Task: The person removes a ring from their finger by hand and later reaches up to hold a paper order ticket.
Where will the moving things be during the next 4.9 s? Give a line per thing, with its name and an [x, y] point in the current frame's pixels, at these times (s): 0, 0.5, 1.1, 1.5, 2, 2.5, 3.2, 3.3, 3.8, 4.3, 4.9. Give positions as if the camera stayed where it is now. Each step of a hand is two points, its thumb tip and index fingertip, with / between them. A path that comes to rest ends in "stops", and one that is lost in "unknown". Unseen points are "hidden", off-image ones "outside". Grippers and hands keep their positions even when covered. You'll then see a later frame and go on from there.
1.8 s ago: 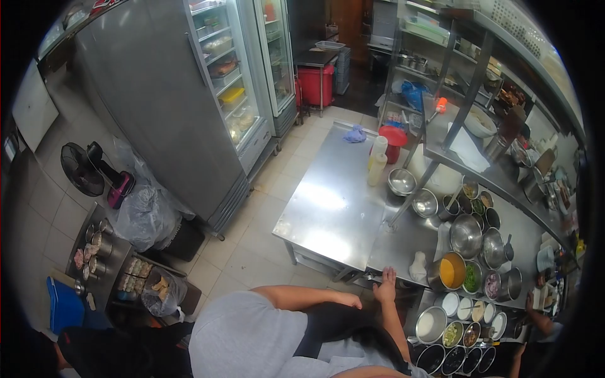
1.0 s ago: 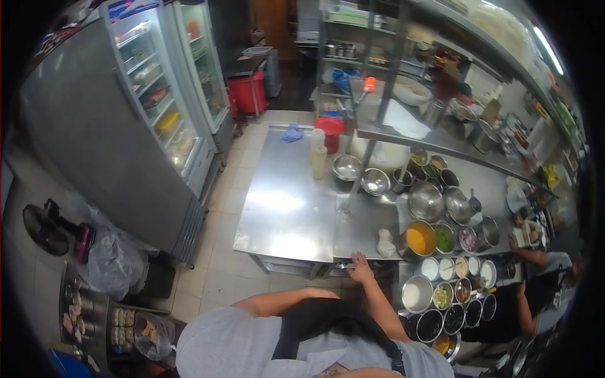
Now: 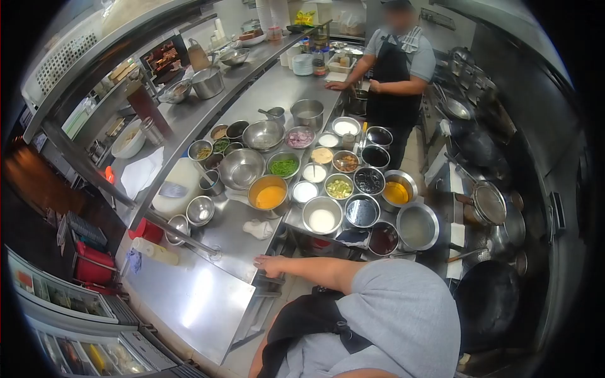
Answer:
left hand: [304, 303]/[309, 298] [302, 301]/[307, 296] [301, 300]/[306, 294] [249, 288]/[243, 268] [273, 263]/[241, 216] [308, 266]/[281, 219] [283, 283]/[262, 240] [281, 284]/[261, 243] [282, 311]/[280, 307] [294, 307]/[293, 303] [290, 315]/[287, 309]
right hand: [269, 277]/[255, 265] [269, 278]/[254, 265] [270, 278]/[254, 265] [258, 260]/[256, 262] [270, 234]/[264, 226] [291, 231]/[288, 224] [280, 254]/[275, 256] [279, 242]/[276, 244] [285, 304]/[293, 299] [289, 305]/[287, 302] [296, 303]/[293, 299]

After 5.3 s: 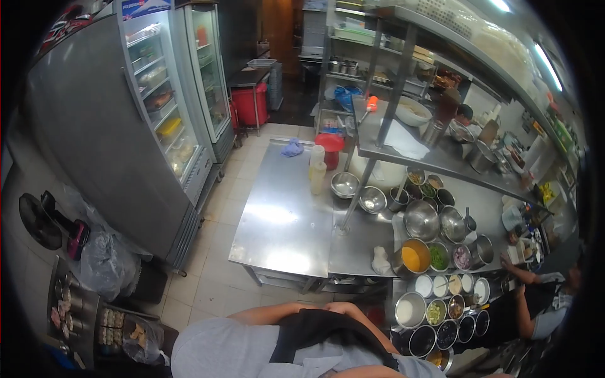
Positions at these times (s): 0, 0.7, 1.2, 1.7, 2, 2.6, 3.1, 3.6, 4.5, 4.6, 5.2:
left hand: [322, 320]/[323, 319] [327, 319]/[327, 324] [328, 317]/[328, 321] [332, 315]/[330, 320] [332, 319]/[330, 324] [322, 322]/[324, 326] [328, 323]/[329, 327] [345, 324]/[347, 327] [329, 324]/[331, 327] stops

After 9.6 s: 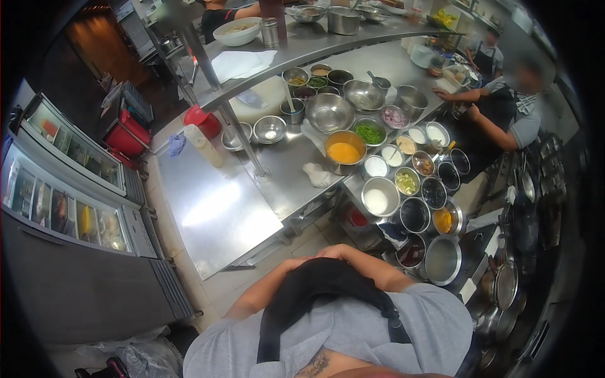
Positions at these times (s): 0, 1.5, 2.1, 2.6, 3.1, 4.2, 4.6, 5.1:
left hand: [319, 260]/[324, 263] [267, 59]/[245, 54] [272, 62]/[249, 57] [271, 54]/[244, 54] [272, 56]/[246, 55] [270, 60]/[249, 54] [273, 62]/[250, 52] [278, 64]/[254, 51]
right hand: [316, 266]/[314, 269] [310, 256]/[316, 262] [298, 272]/[305, 273] [306, 269]/[306, 270] stops

